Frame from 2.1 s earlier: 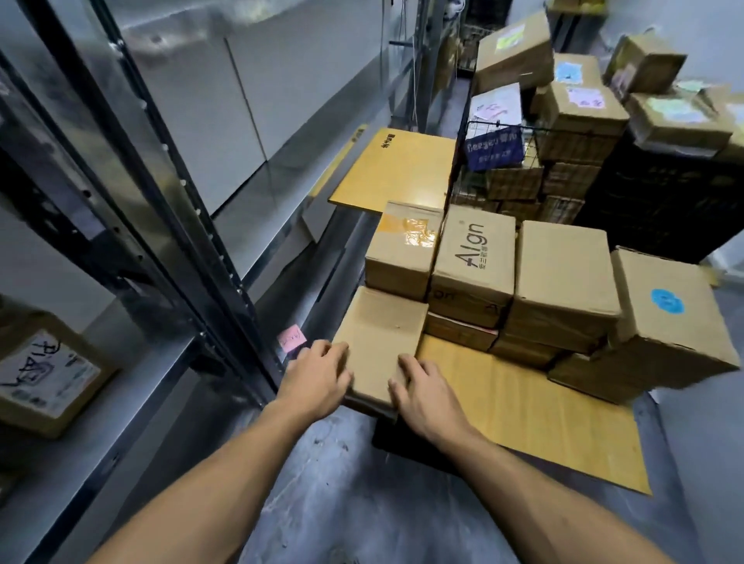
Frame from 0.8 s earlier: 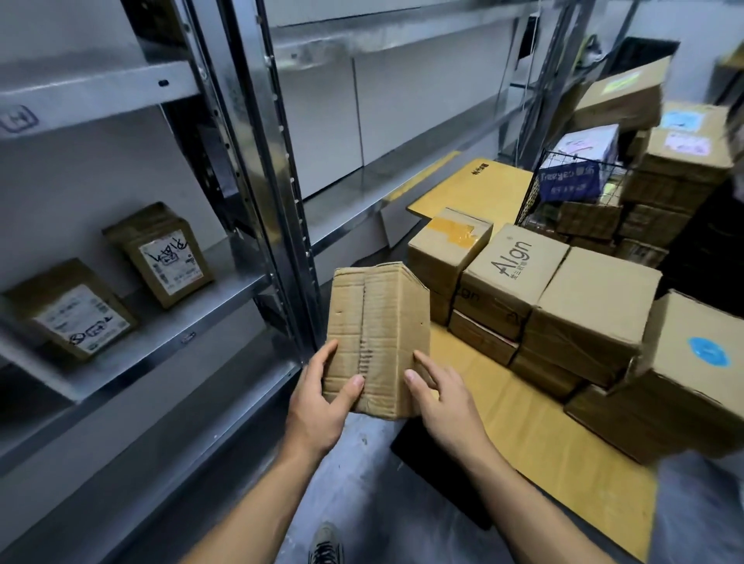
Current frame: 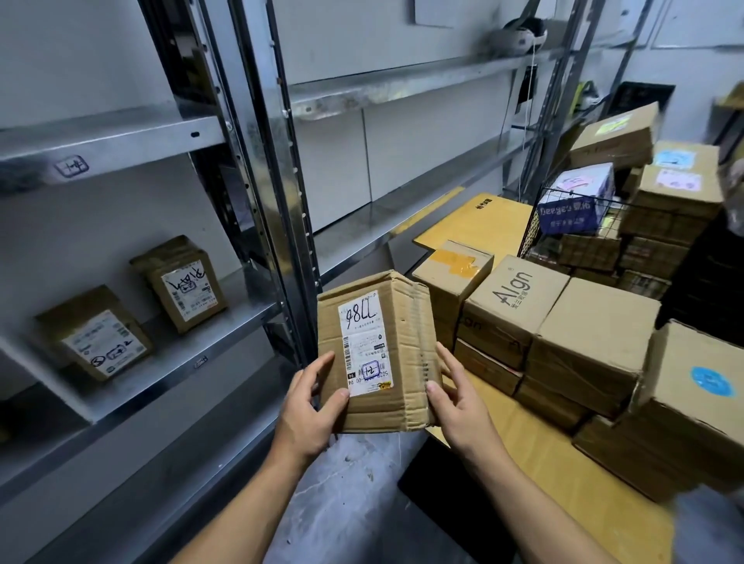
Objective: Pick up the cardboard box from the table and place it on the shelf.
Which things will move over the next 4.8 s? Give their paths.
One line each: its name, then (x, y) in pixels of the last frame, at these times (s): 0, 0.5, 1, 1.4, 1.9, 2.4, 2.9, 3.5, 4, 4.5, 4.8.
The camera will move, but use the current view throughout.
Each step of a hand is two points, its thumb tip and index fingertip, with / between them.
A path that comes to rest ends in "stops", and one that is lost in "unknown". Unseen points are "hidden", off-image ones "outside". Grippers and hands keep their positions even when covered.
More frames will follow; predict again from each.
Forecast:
cardboard box with label marked 7786: (377, 352) (339, 364) (173, 432) outside hidden hidden hidden hidden hidden hidden hidden
left hand: (346, 393)/(335, 353) (322, 414)/(302, 371) (148, 519)/(110, 472) outside unknown
right hand: (426, 384)/(432, 346) (365, 408)/(385, 348) (205, 477)/(226, 395) outside unknown

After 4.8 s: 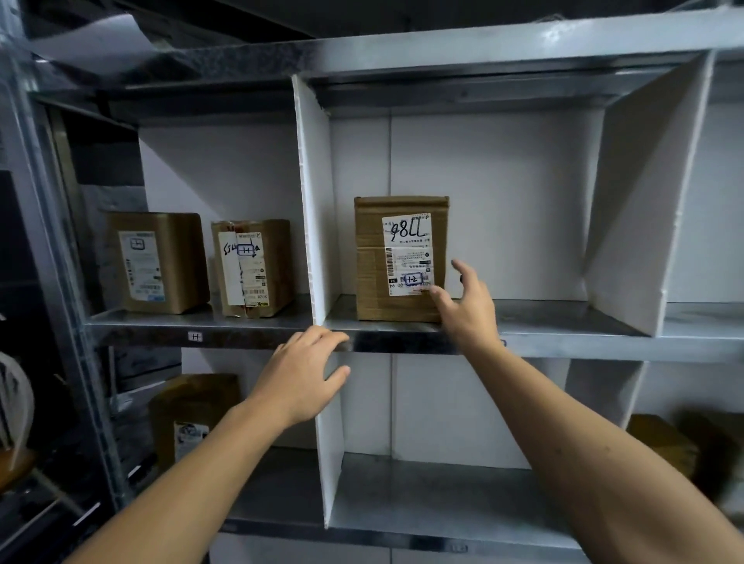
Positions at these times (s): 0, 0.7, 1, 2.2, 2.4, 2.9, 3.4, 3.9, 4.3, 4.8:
left hand: (349, 362)/(347, 327) (494, 548)/(496, 489) outside unknown
right hand: (433, 285)/(455, 261) outside/(635, 553) outside unknown

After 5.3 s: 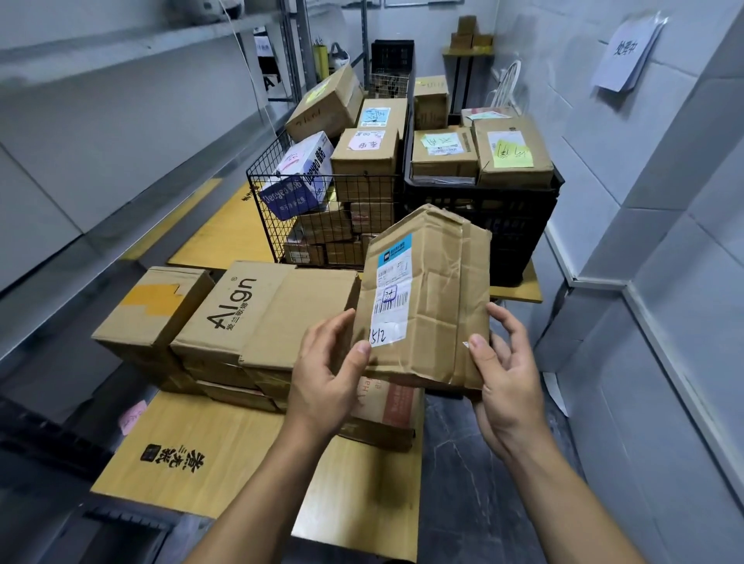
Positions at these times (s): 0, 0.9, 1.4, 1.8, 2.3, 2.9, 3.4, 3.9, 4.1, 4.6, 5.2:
cardboard box with round blue sticker and 512 label: (423, 298) (228, 347) outside hidden hidden hidden hidden hidden hidden hidden hidden
left hand: (362, 343)/(353, 308) (222, 421)/(180, 373) outside unknown
right hand: (470, 336)/(483, 306) (289, 387)/(301, 323) outside unknown

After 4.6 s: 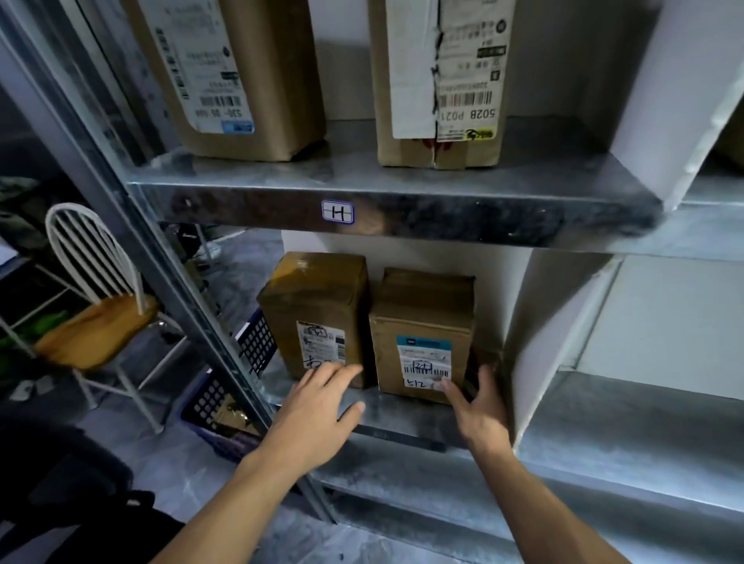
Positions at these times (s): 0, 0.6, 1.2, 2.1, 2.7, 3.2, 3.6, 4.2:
left hand: (361, 398)/(358, 360) (345, 428)/(348, 384) outside/(480, 523) unknown
right hand: (438, 380)/(462, 365) (459, 408)/(476, 392) outside unknown

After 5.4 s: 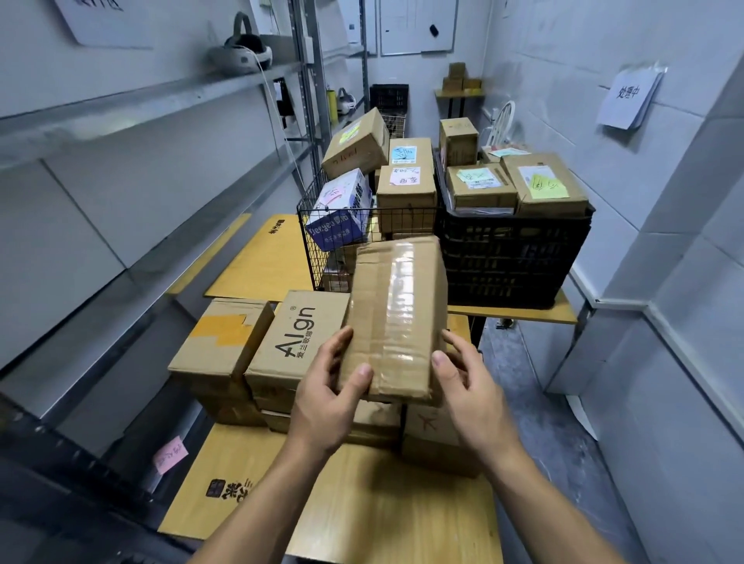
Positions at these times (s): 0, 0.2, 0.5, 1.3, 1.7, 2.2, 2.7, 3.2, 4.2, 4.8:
taped cardboard box with white QR-code label: (395, 316) (413, 319) (387, 319) (144, 398) outside hidden hidden hidden hidden hidden
left hand: (367, 368)/(350, 326) (378, 377)/(368, 332) (336, 369)/(324, 331) (104, 498)/(50, 445) outside unknown
right hand: (434, 356)/(437, 326) (424, 356)/(447, 324) (446, 357)/(451, 325) (188, 438)/(211, 364) outside unknown

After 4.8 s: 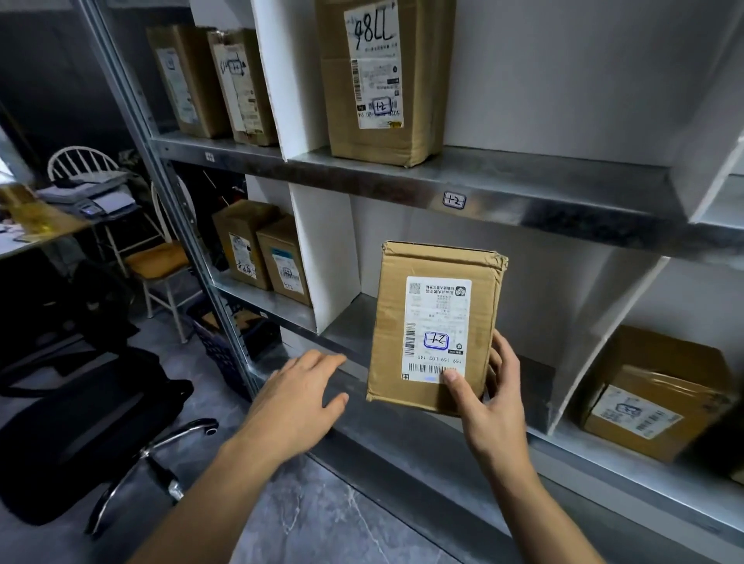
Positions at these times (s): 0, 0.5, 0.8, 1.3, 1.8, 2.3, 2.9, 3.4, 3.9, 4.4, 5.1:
taped cardboard box with white QR-code label: (435, 328) (442, 306) (411, 314) (406, 272) (518, 73) (536, 67) (547, 70) (526, 80) (526, 80) (526, 80) hidden
left hand: (348, 388)/(345, 347) (358, 335)/(361, 299) (333, 341)/(342, 305) (323, 325)/(341, 281) (368, 252)/(382, 213) (391, 220)/(402, 188) (389, 245)/(396, 216) (319, 293)/(328, 266) (255, 358)/(274, 333) (339, 508)/(367, 469) unknown
right hand: (444, 372)/(490, 328) (442, 357)/(506, 316) (407, 377)/(480, 335) (401, 351)/(495, 302) (505, 152)/(628, 85) (539, 124)/(620, 54) (544, 123)/(617, 68) (402, 232)/(420, 202) (304, 338)/(325, 309) (395, 558)/(432, 518) unknown

